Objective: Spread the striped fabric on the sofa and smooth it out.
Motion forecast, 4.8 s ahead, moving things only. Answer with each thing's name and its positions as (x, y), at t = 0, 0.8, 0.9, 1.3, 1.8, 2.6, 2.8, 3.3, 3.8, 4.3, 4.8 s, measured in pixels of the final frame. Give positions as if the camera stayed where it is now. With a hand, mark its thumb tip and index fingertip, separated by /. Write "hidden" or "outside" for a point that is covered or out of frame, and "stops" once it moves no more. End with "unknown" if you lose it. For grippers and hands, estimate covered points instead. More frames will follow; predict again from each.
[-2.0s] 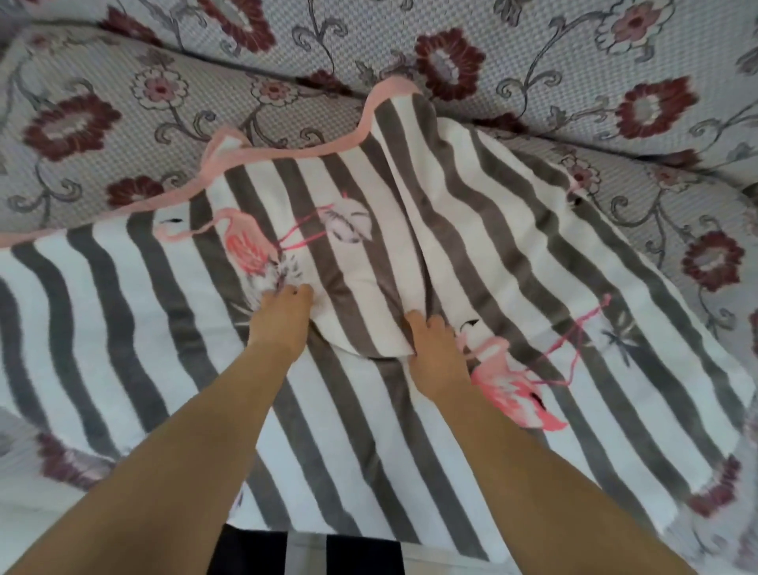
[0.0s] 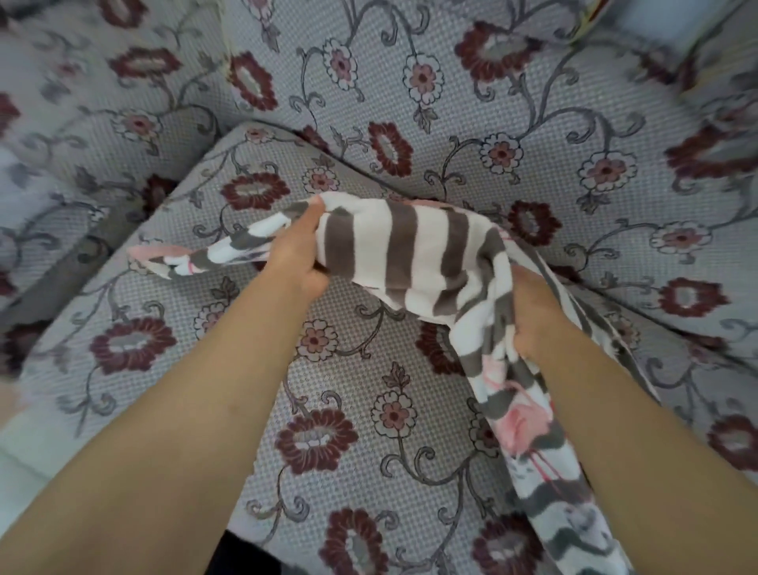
gray and white striped flamingo blanket: (474, 308) (479, 332) (484, 334) (479, 333) (438, 272) (303, 218) (288, 225) (326, 277) (354, 353) (370, 345) (379, 360)
left hand: (326, 194)/(335, 211) (376, 280)/(343, 274) (387, 274)/(382, 291) (329, 148)/(341, 153) (220, 33)/(215, 21) (220, 114)/(248, 127) (155, 25)/(179, 53) (69, 131)/(63, 157) (141, 317)/(136, 290) (236, 285)/(253, 281) (248, 315)/(252, 259)
right hand: (492, 263)/(477, 272) (493, 230)/(472, 235) (500, 231)/(485, 237) (483, 239)/(522, 214) (340, 215)/(348, 212) outside/(328, 29) (279, 121)/(338, 111) (211, 295)/(215, 320) (261, 340)/(265, 333) (276, 324)/(272, 317) (312, 338)/(313, 295)

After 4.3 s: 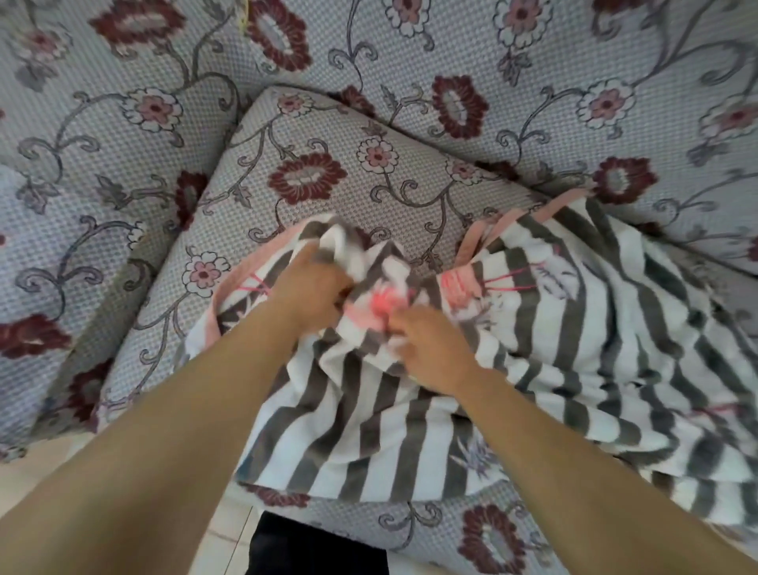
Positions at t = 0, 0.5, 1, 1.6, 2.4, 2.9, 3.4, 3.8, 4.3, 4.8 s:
gray and white striped flamingo blanket: (515, 356) (514, 365) (493, 300) (475, 353) (461, 349) (443, 361) (457, 362) (479, 369) (542, 399) (519, 351)
left hand: (332, 301)/(343, 291) (347, 330)/(335, 265) (214, 96)/(190, 91) (264, 337)/(248, 313) (245, 264)/(210, 262) (103, 365)/(89, 399) (56, 330)/(65, 346) outside outside (100, 409)/(151, 349)
right hand: (394, 341)/(386, 334) (421, 346)/(409, 296) (586, 145)/(584, 141) (479, 305)/(468, 288) (476, 284)/(471, 268) (460, 287)/(473, 255) (389, 342)/(383, 329) (472, 225)/(480, 232) (550, 251)/(567, 243) (462, 407)/(454, 393)

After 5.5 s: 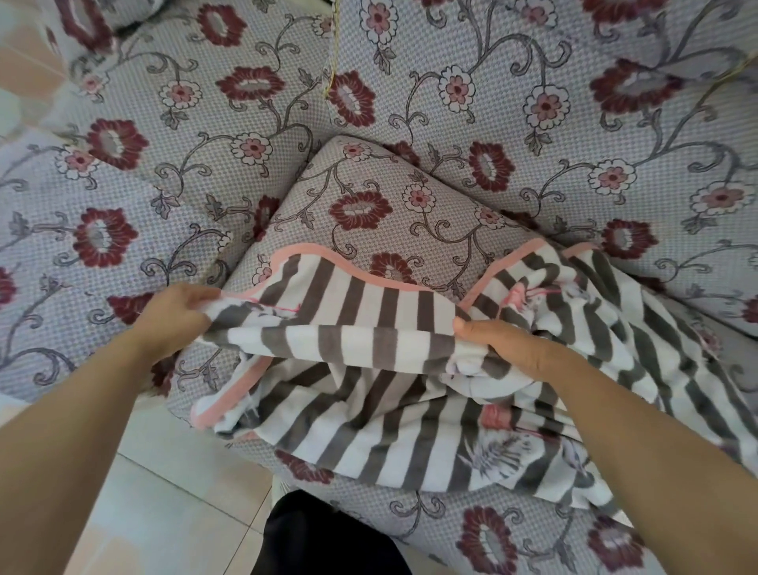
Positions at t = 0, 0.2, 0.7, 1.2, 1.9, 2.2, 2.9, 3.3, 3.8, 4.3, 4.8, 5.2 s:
gray and white striped flamingo blanket: (515, 385) (522, 385) (537, 363) (534, 351) (452, 260) (425, 263) (421, 263) (426, 259) (430, 259) (426, 260) (380, 260) (380, 254)
left hand: (213, 320)/(222, 296) (214, 293)/(223, 270) (228, 205)/(236, 167) (219, 117)/(241, 125) (309, 111)/(310, 114) (328, 128)/(322, 124) (326, 141)/(328, 124) (331, 121)/(329, 120) (347, 145)/(342, 132) (307, 180)/(303, 171) (256, 192)/(254, 192) (290, 187)/(298, 164)
right hand: (446, 326)/(445, 352) (467, 353)/(478, 356) (543, 234)/(562, 221) (558, 281)/(576, 246) (487, 189)/(494, 194) (478, 192)/(482, 198) (449, 218)/(452, 221) (467, 218)/(467, 228) (449, 202)/(458, 192) (403, 206)/(408, 188) (344, 213)/(344, 196) (353, 185)/(356, 170)

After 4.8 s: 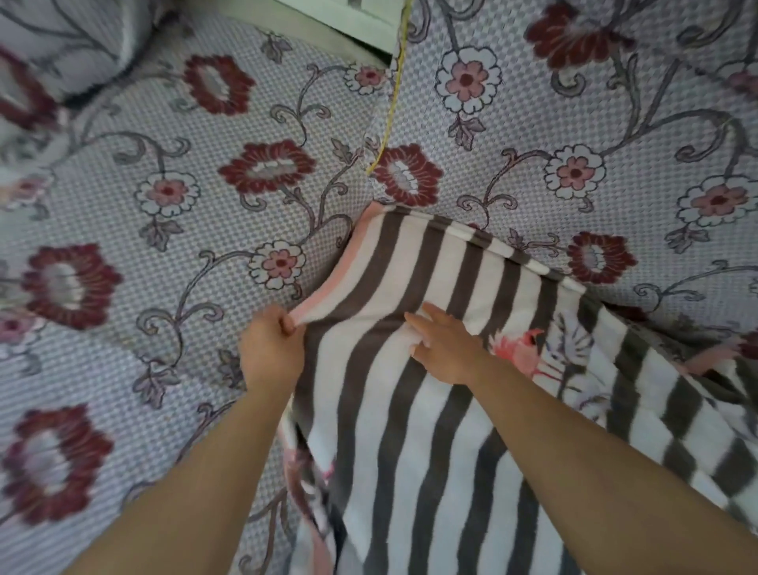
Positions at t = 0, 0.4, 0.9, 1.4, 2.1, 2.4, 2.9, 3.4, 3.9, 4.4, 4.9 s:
gray and white striped flamingo blanket: (486, 433) (491, 420) (494, 412) (490, 411) (553, 442) (567, 446) (526, 420) (540, 415) (552, 416) (558, 441) (554, 437)
left hand: (289, 330)/(288, 336) (333, 311)/(340, 275) (343, 270)/(342, 258) (374, 267)/(351, 238) (337, 490)/(321, 416) outside outside outside outside outside outside
right hand: (413, 344)/(406, 312) (423, 304)/(421, 276) (426, 293)/(424, 257) (411, 290)/(425, 254) (426, 459)/(412, 410) outside/(402, 572) outside outside outside outside outside

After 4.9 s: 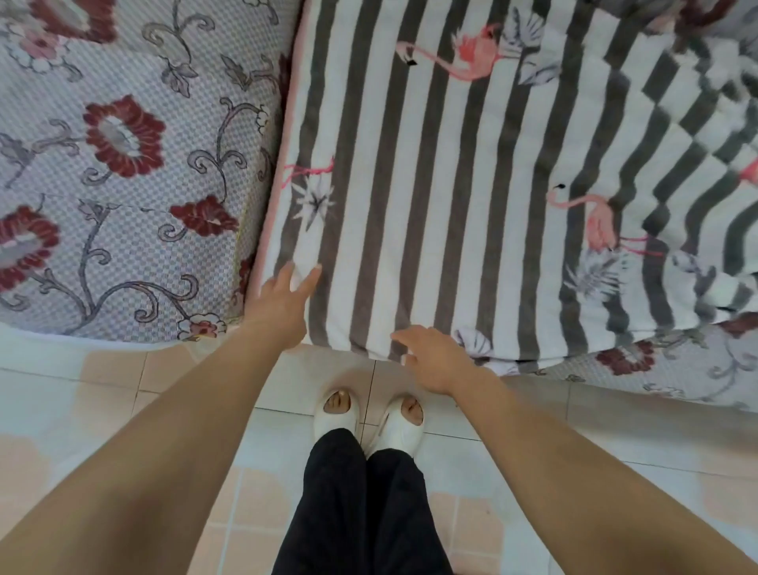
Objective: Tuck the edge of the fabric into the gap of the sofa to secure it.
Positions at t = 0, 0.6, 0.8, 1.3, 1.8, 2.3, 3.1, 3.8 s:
gray and white striped flamingo blanket: (533, 190) (513, 196) (513, 196) (513, 196) (509, 172) (501, 174) (500, 181) (533, 161)
left hand: (287, 317)/(312, 268) (455, 220)/(466, 211) (567, 237)/(575, 231) (729, 356)/(738, 348) (693, 237)/(705, 212) (670, 211)/(665, 204) (726, 213)/(744, 161) outside
right hand: (407, 354)/(392, 336) (555, 273)/(540, 247) (661, 296)/(643, 268) outside outside outside outside outside

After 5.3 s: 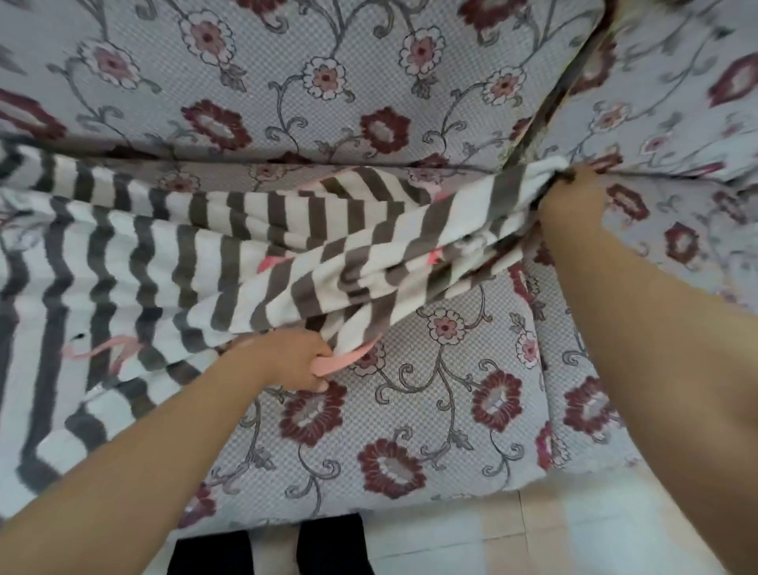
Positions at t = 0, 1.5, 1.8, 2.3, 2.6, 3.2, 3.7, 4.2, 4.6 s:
gray and white striped flamingo blanket: (225, 285) (230, 302) (292, 282) (574, 269) (517, 235) (378, 275) (224, 307) (147, 343) (138, 425)
left hand: (325, 385)/(314, 375) (268, 203)/(238, 226) (397, 32)/(341, 64) (744, 112)/(697, 120) (598, 268)/(582, 258) (376, 346)/(380, 337) (182, 470)/(180, 428) (123, 486)/(129, 474) outside
right hand: (555, 177)/(537, 183) (373, 284)/(373, 290) (550, 226)/(546, 234) outside (625, 339)/(621, 335) (420, 350)/(405, 336) (314, 401)/(302, 366) (271, 395)/(263, 383) (284, 552)/outside

